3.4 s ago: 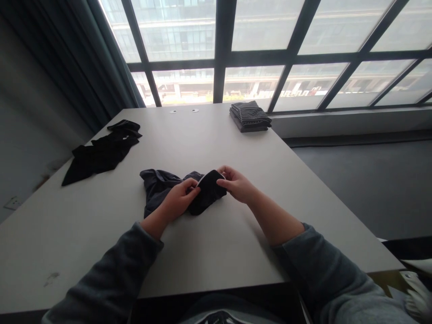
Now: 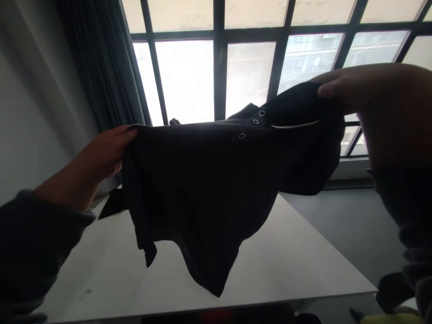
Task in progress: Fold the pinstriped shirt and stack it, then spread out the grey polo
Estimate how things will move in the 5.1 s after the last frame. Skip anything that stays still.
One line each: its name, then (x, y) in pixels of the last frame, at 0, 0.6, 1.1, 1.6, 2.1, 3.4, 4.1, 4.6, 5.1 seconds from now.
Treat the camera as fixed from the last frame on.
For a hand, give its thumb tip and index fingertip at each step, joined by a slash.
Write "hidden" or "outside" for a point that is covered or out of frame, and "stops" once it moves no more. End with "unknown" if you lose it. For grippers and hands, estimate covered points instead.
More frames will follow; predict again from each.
dark grey polo shirt: (219, 184) (215, 185) (203, 231) (208, 226) (211, 226) (212, 232) (213, 235) (211, 228) (211, 225)
left hand: (138, 131)/(146, 137) (133, 157)/(135, 152) (172, 208)/(170, 202) (159, 274)/(168, 262) (181, 265)/(182, 268) (183, 245)/(186, 229) (154, 308)/(153, 311) (151, 247)/(145, 252) (173, 216)/(170, 217)

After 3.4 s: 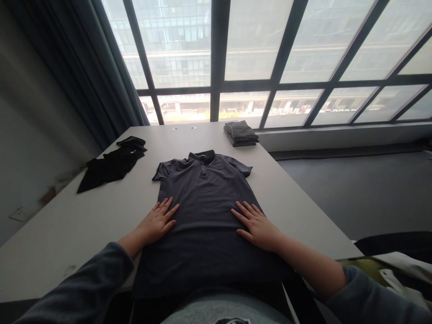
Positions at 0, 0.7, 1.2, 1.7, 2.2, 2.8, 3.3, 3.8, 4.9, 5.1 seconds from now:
dark grey polo shirt: (206, 209) (207, 214) (204, 212) (205, 201) (204, 200) (204, 220) (206, 219) (205, 217) (200, 220) (199, 219)
left hand: (175, 221)/(178, 206) (148, 282)/(148, 285) (134, 237)/(129, 241) (163, 194)/(161, 194) (186, 208)/(192, 198) (182, 227)/(189, 212) (193, 168)/(189, 174) (185, 173)/(184, 176) (174, 180)/(171, 182) (175, 180)/(171, 181)
right hand: (236, 231)/(230, 210) (267, 265)/(269, 267) (271, 220)/(275, 221) (237, 185)/(235, 184) (224, 199)/(218, 189) (227, 215)/(220, 203) (214, 174)/(216, 170) (217, 173)/(213, 170) (216, 183)/(224, 188) (214, 179)/(223, 185)

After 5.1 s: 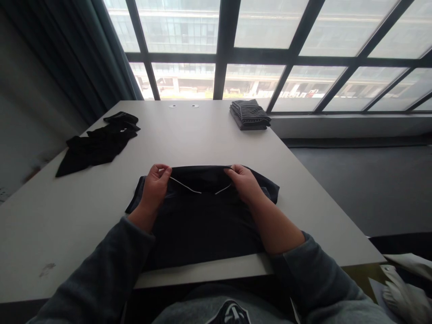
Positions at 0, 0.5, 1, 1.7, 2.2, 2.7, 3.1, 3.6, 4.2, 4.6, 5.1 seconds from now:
left hand: (173, 168)/(168, 169) (171, 170)/(166, 167) (173, 181)/(173, 171) (202, 191)/(206, 186) (193, 183)/(196, 184) (198, 189)/(200, 189) (194, 187)/(201, 184) (194, 185)/(198, 184) (191, 183)/(196, 181) (188, 183)/(193, 177) (188, 178)/(184, 179)
right hand: (222, 169)/(232, 177) (226, 168)/(226, 167) (219, 173)/(220, 171) (208, 186)/(204, 187) (215, 180)/(212, 184) (210, 186)/(207, 181) (216, 179)/(213, 183) (214, 183)/(208, 177) (213, 183)/(211, 181) (214, 182)/(212, 185) (215, 182)/(212, 185)

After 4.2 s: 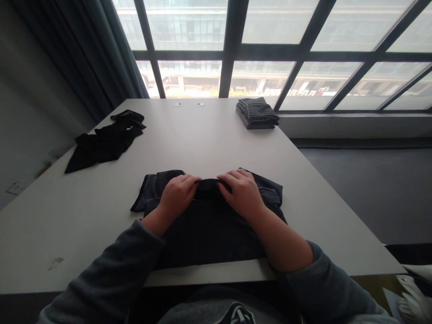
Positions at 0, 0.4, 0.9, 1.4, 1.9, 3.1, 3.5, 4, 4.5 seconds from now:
left hand: (197, 183)/(202, 181) (193, 183)/(198, 177) (194, 178)/(189, 179) (190, 174)/(190, 176) (197, 187)/(193, 176) (185, 183)/(190, 174) (181, 173)/(182, 180) (185, 182)/(189, 182) (182, 174)/(181, 173)
right hand: (219, 183)/(217, 181) (220, 183)/(218, 185) (221, 182)/(218, 186) (228, 176)/(224, 180) (228, 177)/(225, 179) (237, 171)/(229, 165) (234, 182)/(220, 179) (234, 191)/(225, 187) (229, 181)/(231, 182)

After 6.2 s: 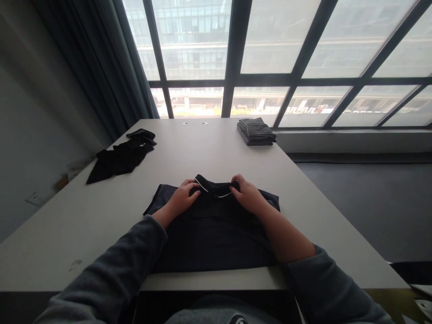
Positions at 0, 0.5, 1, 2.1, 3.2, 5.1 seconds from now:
dark grey polo shirt: (213, 225) (215, 186) (213, 185) (221, 231) (215, 219) (213, 219)
left hand: (199, 191)/(201, 188) (194, 166)/(195, 158) (181, 177)/(180, 173) (178, 227)/(182, 218) (185, 171)/(180, 171) (176, 157)/(171, 156)
right hand: (232, 187)/(231, 182) (230, 156)/(229, 148) (238, 181)/(238, 174) (264, 230)/(255, 217) (254, 176)/(262, 171) unknown

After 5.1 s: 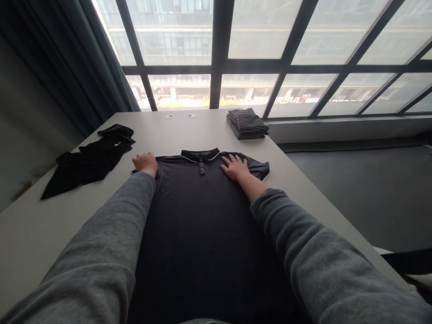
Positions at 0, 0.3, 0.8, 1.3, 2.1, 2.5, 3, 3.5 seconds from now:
dark grey polo shirt: (205, 225) (205, 224) (202, 208) (201, 202) (204, 207) (204, 207) (203, 207) (202, 210)
left hand: (158, 159)/(152, 158) (188, 160)/(186, 158) (191, 153)/(185, 148) (188, 149)/(184, 144) (161, 249)/(169, 225) (147, 208)/(153, 197) (149, 178)/(145, 172) (145, 172)/(145, 169)

